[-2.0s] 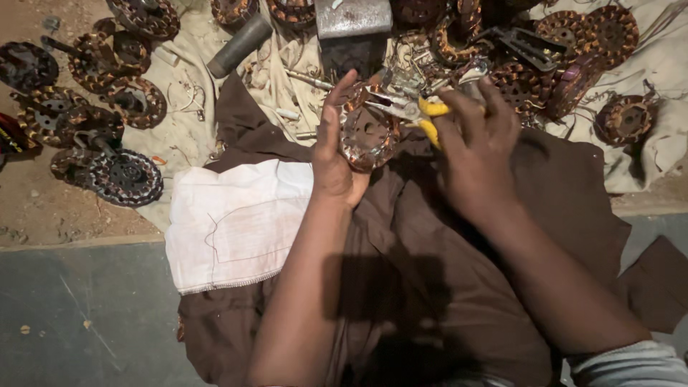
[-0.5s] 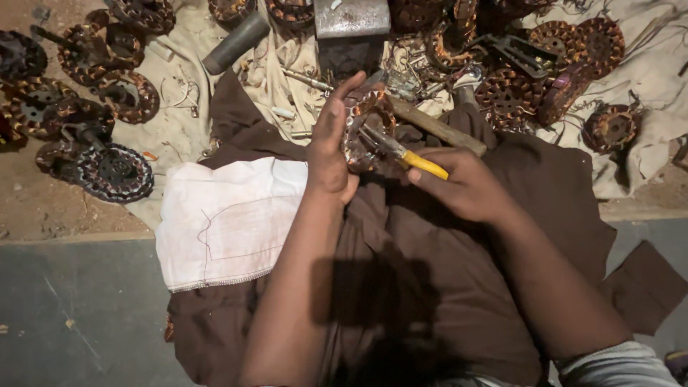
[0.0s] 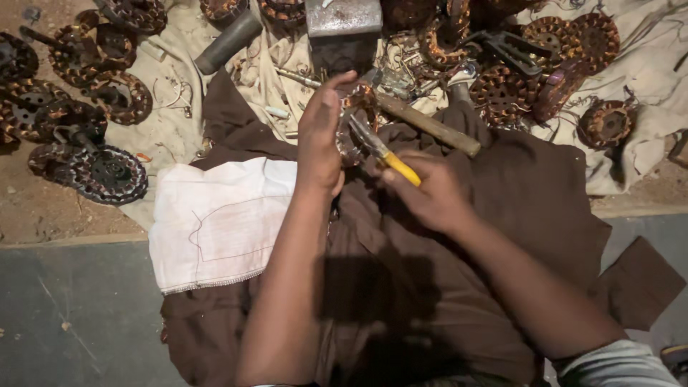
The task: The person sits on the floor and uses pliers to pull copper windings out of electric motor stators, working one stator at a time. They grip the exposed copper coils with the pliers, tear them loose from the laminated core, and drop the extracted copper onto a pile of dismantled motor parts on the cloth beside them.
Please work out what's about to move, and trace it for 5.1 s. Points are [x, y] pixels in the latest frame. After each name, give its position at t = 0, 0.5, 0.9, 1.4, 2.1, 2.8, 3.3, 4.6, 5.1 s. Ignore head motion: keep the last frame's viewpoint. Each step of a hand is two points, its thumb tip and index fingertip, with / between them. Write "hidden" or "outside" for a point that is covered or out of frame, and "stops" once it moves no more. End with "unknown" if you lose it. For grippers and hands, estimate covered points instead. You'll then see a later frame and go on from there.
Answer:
round motor stator with copper windings: [355, 124] [348, 122] [341, 114] [351, 117] [334, 112] [347, 114] [340, 98] [348, 112] [331, 109]
yellow-handled pliers: [385, 154] [393, 139] [389, 146] [410, 167] [378, 142] [385, 150] [452, 105] [411, 144] [397, 150]
left hand: [328, 91]/[351, 78] [317, 95]/[337, 73] [331, 95]/[330, 75] [298, 96]/[325, 71] [279, 100]/[304, 68] [314, 87]/[328, 68] [291, 81]/[310, 47] [308, 94]/[327, 60] [274, 99]/[300, 59]
right hand: [385, 175]/[383, 168] [400, 168]/[403, 146] [392, 174]/[404, 149] [406, 180]/[396, 186] [394, 171]/[392, 142] [384, 167]/[388, 164] [458, 130]/[437, 138] [406, 163]/[410, 166] [427, 160]/[406, 178]

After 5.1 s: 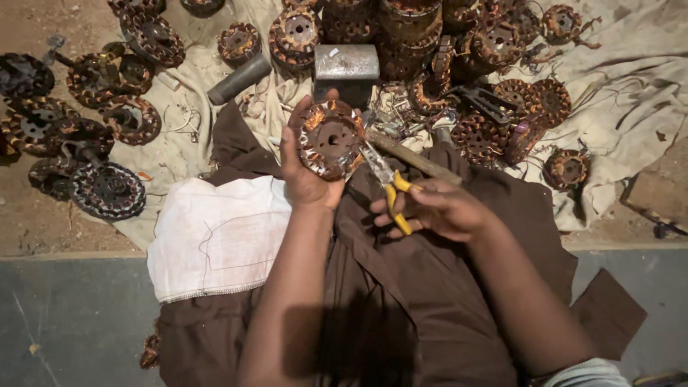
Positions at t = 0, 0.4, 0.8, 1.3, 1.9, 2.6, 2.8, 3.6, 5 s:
round motor stator with copper windings: [332, 140] [329, 139] [324, 138] [329, 137] [329, 141] [335, 142] [341, 136] [314, 134] [326, 133]
yellow-handled pliers: [389, 181] [395, 176] [401, 225] [385, 184] [381, 183] [385, 179] [395, 182] [379, 164] [372, 173]
left hand: [282, 128]/[308, 96] [275, 130]/[301, 96] [279, 126]/[292, 98] [283, 125]/[306, 89] [290, 128]/[305, 97] [293, 136]/[318, 112] [301, 129]/[306, 105] [252, 133]/[285, 95] [290, 128]/[295, 98]
right hand: [416, 189]/[397, 206] [397, 186]/[396, 204] [393, 241]/[396, 233] [394, 203]/[381, 202] [378, 204]/[384, 203] [377, 186]/[382, 175] [385, 192]/[392, 186] [386, 191]/[385, 170] [377, 201]/[380, 181]

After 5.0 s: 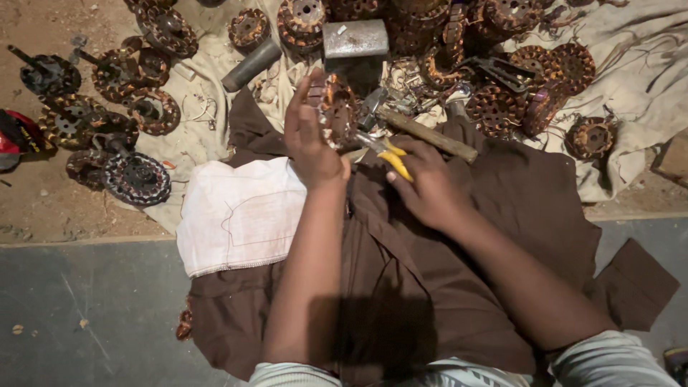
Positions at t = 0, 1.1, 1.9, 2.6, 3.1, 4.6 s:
round motor stator with copper windings: [338, 112] [327, 119] [326, 117] [361, 131] [346, 124] [371, 131]
yellow-handled pliers: [385, 151] [393, 152] [393, 152] [498, 108] [412, 124] [462, 117]
left hand: [302, 107]/[306, 79] [267, 123]/[289, 85] [268, 122]/[294, 82] [302, 114]/[347, 86] [293, 113]/[319, 90] [336, 115]/[355, 86]
right hand: [391, 178]/[393, 159] [401, 186]/[401, 162] [392, 172]/[404, 164] [484, 129]/[463, 126] [419, 156]/[423, 125] [463, 128]/[442, 121]

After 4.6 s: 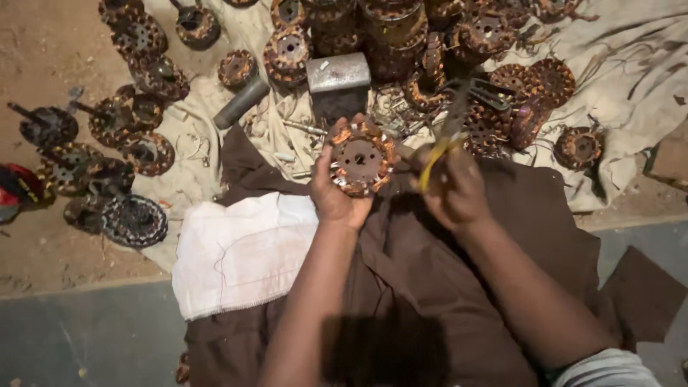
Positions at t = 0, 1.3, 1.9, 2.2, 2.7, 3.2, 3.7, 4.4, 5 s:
yellow-handled pliers: [447, 140] [399, 154] [390, 153] [392, 151] [390, 151] [390, 156] [416, 148] [403, 147] [398, 147]
left hand: [324, 146]/[341, 117] [344, 142]/[341, 125] [326, 140]/[332, 126] [312, 139]/[330, 125] [309, 144]/[321, 124] [339, 138]/[330, 124] [348, 161]/[342, 116] [349, 149]/[341, 109] [321, 145]/[337, 111]
right hand: [449, 150]/[428, 144] [399, 174]/[414, 156] [410, 179]/[406, 154] [415, 182]/[410, 156] [416, 182]/[408, 156] [412, 183]/[411, 160] [409, 163]/[407, 165] [420, 176]/[415, 152] [420, 177]/[412, 153]

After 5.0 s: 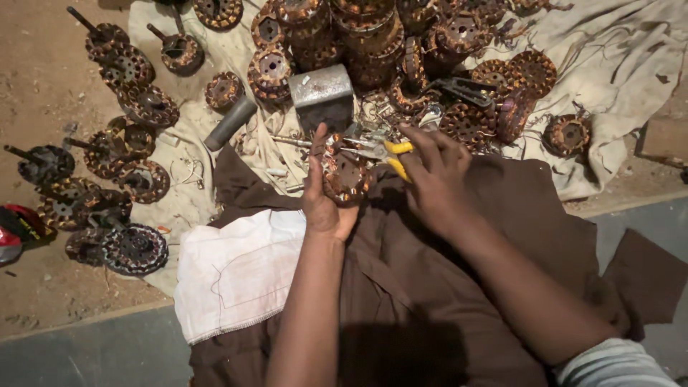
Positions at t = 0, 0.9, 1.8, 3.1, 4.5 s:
round motor stator with copper windings: [346, 170] [351, 170] [345, 176] [329, 167] [368, 166]
yellow-handled pliers: [386, 152] [398, 166] [383, 187] [377, 179] [414, 153]
left hand: [308, 157]/[323, 123] [319, 158]/[334, 123] [315, 176]/[333, 130] [285, 164]/[300, 133] [359, 157]/[334, 135]
right hand: [411, 179]/[401, 156] [394, 179]/[391, 190] [400, 202]/[390, 222] [393, 205]/[387, 178] [390, 194]/[397, 170]

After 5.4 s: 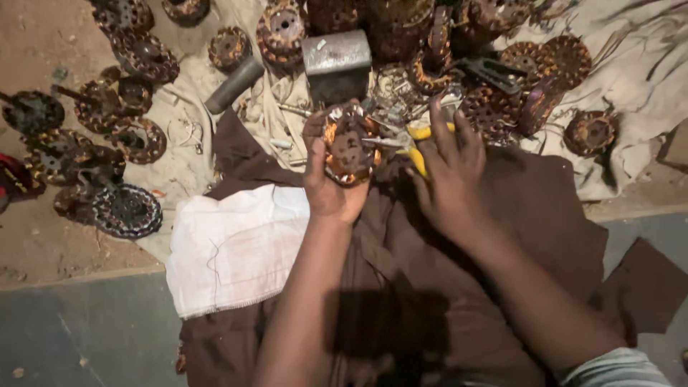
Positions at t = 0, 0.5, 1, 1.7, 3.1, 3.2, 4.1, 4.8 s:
round motor stator with copper windings: [350, 145] [362, 154] [358, 148] [341, 141] [367, 157] [367, 155] [366, 165] [355, 150]
yellow-handled pliers: [407, 141] [413, 144] [437, 128] [398, 154] [436, 138] [448, 135] [405, 163] [417, 163]
left hand: [315, 142]/[320, 108] [336, 148]/[338, 107] [327, 148]/[329, 103] [266, 136]/[301, 94] [312, 129]/[357, 111] [315, 130]/[356, 106] [332, 123]/[367, 116] [315, 133]/[338, 108]
right hand: [415, 171]/[419, 138] [409, 163]/[420, 151] [427, 162]/[414, 149] [413, 184]/[412, 159] [429, 159]/[424, 156] [432, 160]/[426, 146] [404, 183]/[412, 173] [419, 191]/[411, 185]

